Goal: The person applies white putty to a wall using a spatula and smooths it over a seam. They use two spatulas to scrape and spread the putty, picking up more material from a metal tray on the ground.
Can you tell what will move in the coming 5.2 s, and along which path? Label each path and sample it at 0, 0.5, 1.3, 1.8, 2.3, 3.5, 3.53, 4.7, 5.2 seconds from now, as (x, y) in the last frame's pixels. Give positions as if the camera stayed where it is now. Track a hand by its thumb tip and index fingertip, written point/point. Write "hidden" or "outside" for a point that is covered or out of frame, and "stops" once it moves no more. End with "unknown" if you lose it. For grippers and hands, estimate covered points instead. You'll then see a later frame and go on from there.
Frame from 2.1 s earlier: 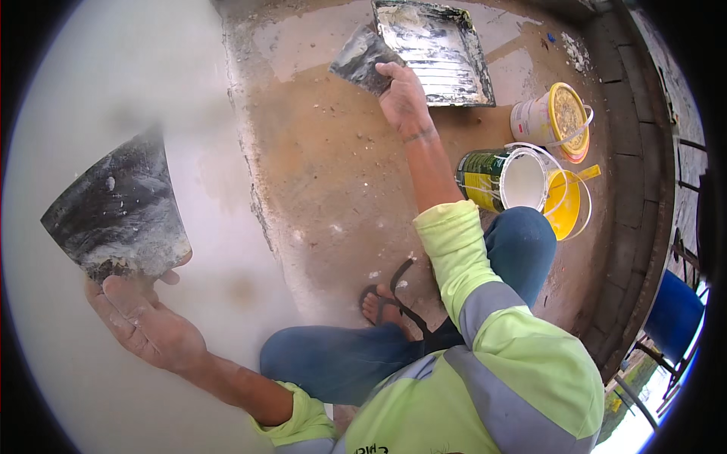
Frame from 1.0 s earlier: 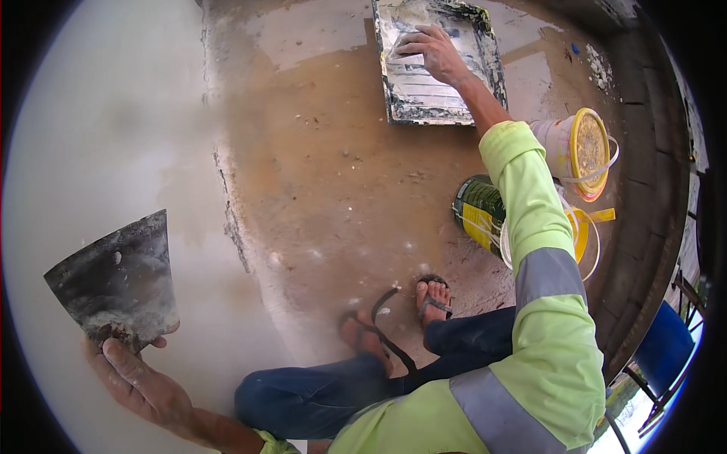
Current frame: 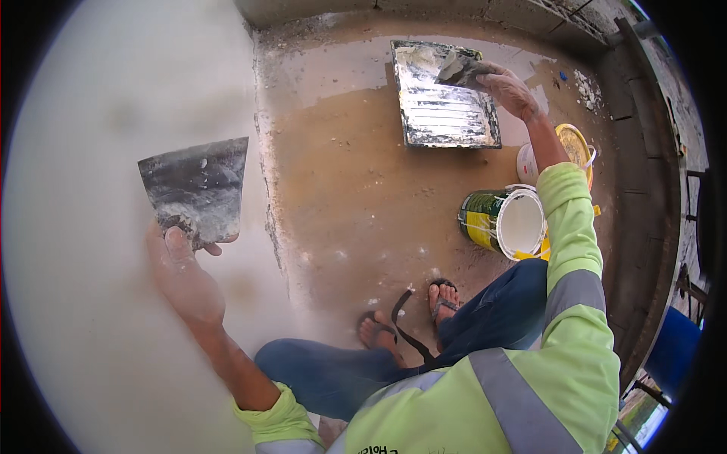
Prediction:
wide dark metal spatula: (197, 191) (157, 192) (157, 200) (149, 202) (160, 203) (145, 205) (145, 204) (167, 187) (155, 197)
small metal putty spatula: (460, 70) (297, 180) (290, 168) (285, 168) hidden (262, 188) (265, 174) (283, 156) (285, 194)
left hand: (169, 219)/(178, 198) (141, 241)/(149, 215) (141, 233)/(136, 199) (134, 241)/(126, 216) (137, 241)/(134, 211) (120, 248)/(121, 223) (121, 246)/(122, 222) (136, 233)/(138, 208) (128, 234)/(135, 215)
right hand: (481, 73)/(467, 64) (300, 171)/(297, 168) (280, 156)/(280, 160) (286, 163)/(281, 161) (279, 153)/(278, 157) (273, 199)/(262, 182) (275, 187)/(266, 171) (274, 159)/(271, 161) (288, 197)/(281, 192)

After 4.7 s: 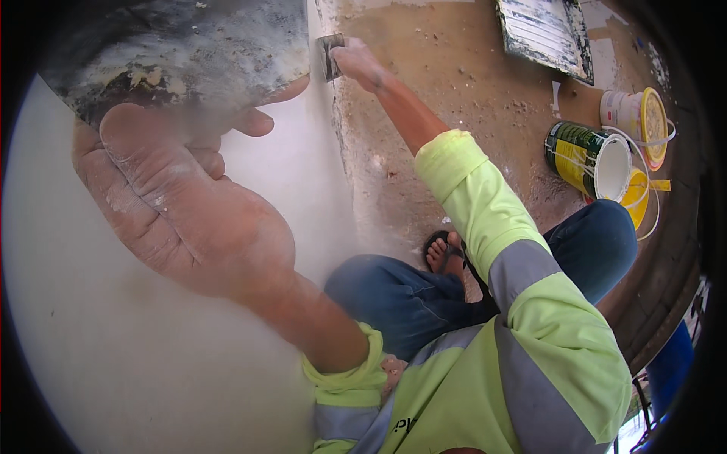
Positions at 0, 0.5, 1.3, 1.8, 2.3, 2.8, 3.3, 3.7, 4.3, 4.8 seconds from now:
wide dark metal spatula: (182, 45) (157, 72) (159, 80) (155, 69) (147, 85) (143, 108) (159, 83) (148, 95) (143, 98) (139, 88)
small metal putty spatula: (331, 57) (341, 95) (302, 103) (313, 130) (322, 104) (290, 132) (319, 89) (279, 149) (308, 133) (314, 125)
left hand: (110, 135)/(127, 102) (100, 146)/(124, 119) (101, 125)/(123, 94) (83, 152)/(119, 113) (92, 170)/(113, 133) (80, 182)/(107, 151) (100, 156)/(119, 120) (81, 174)/(106, 146) (73, 185)/(107, 139) (81, 182)/(105, 142)
right hand: (320, 60)/(315, 63) (347, 98)/(336, 93) (313, 108)/(300, 100) (334, 146)/(315, 124) (327, 101)/(325, 101) (313, 124)/(305, 125) (324, 82)/(319, 86) (297, 151)/(283, 136) (331, 155)/(309, 124) (321, 120)/(309, 114)

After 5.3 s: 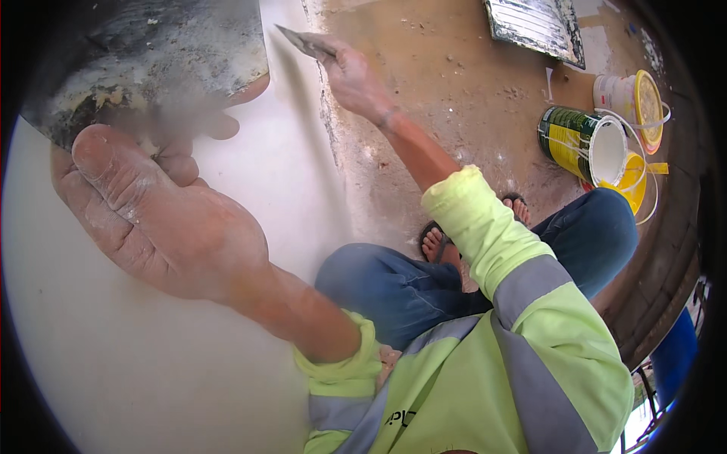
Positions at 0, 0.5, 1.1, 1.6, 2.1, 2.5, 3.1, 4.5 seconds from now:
wide dark metal spatula: (148, 62) (145, 65) (153, 82) (157, 71) (157, 72) (145, 75) (200, 34) (277, 200)
small metal putty spatula: (304, 43) (337, 94) (302, 99) (325, 69) (316, 69) (346, 111) outside outside
left hand: (80, 150)/(103, 120) (97, 137)/(111, 112) (97, 127)/(113, 107) (100, 136)/(120, 103) (102, 121)/(115, 98) (96, 144)/(110, 114) (144, 91)/(164, 59) (251, 275)/(250, 225)
right hand: (323, 62)/(305, 47) (342, 91)/(336, 87) (311, 101)/(302, 99) (331, 60)/(331, 62) (316, 68)/(306, 67) (364, 113)/(344, 102) outside (483, 6)/outside

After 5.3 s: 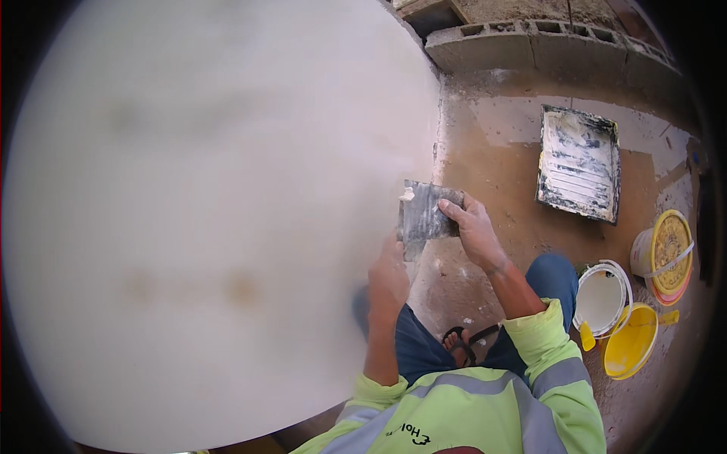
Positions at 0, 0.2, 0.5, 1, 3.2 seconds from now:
wide dark metal spatula: (411, 243) (437, 258) (396, 267) (180, 326) hidden
small metal putty spatula: (431, 211) (448, 190) (482, 172) (480, 170) (433, 181)
left hand: (401, 243)/(404, 231) (415, 268)/(417, 255) (375, 276)/(378, 270) (189, 324)/(189, 303) unknown
right hand: (446, 198)/(438, 194) (468, 180)/(456, 174) (498, 164)/(488, 155) (497, 163)/(491, 153) (433, 183)/(434, 180)

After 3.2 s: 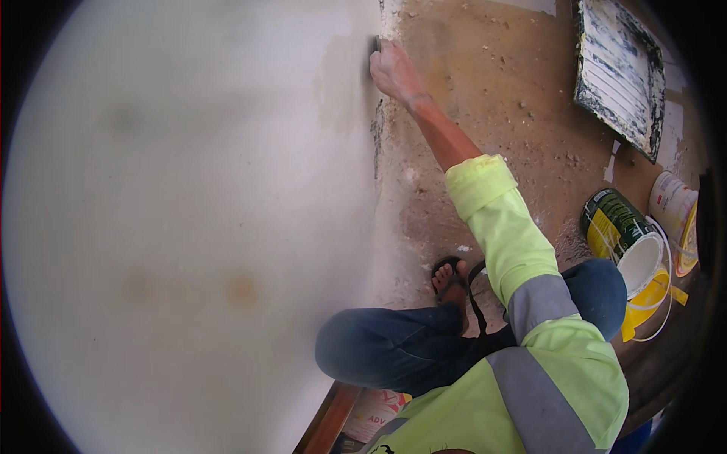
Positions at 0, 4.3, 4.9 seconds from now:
small metal putty spatula: (376, 48) hidden (235, 228)

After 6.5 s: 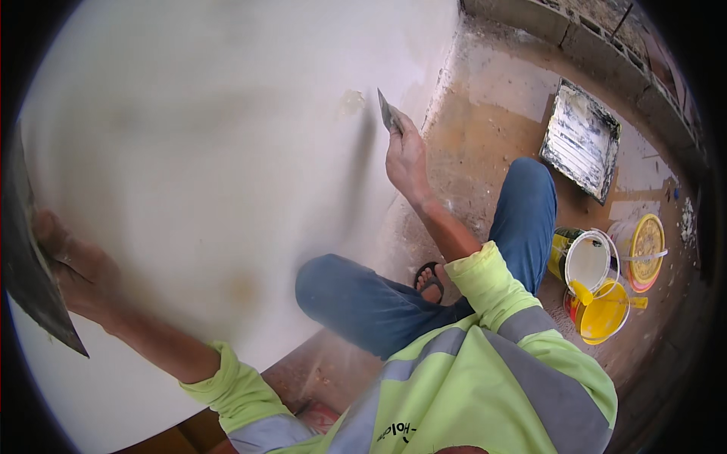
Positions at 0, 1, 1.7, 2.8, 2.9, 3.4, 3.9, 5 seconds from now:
wide dark metal spatula: (32, 276) (32, 253) (42, 283) (362, 146) (387, 147) (547, 93) (468, 97) (431, 135)
small metal putty spatula: (389, 113) (354, 138) (372, 124) (433, 126) (454, 108) (595, 139) (597, 129) (576, 123)
left hand: (45, 209)/(42, 197) (42, 206)/(40, 191) (44, 203)/(42, 188) (358, 160)/(363, 130) (379, 159)/(384, 130) (541, 96)/(539, 83) (461, 100)/(455, 83) (415, 144)/(403, 126)
right hand: (391, 130)/(384, 105) (386, 142)/(358, 124) (382, 114)/(378, 118) (456, 144)/(441, 143) (468, 128)/(454, 123) (601, 163)/(609, 141) (599, 129)/(598, 120) (573, 130)/(565, 122)

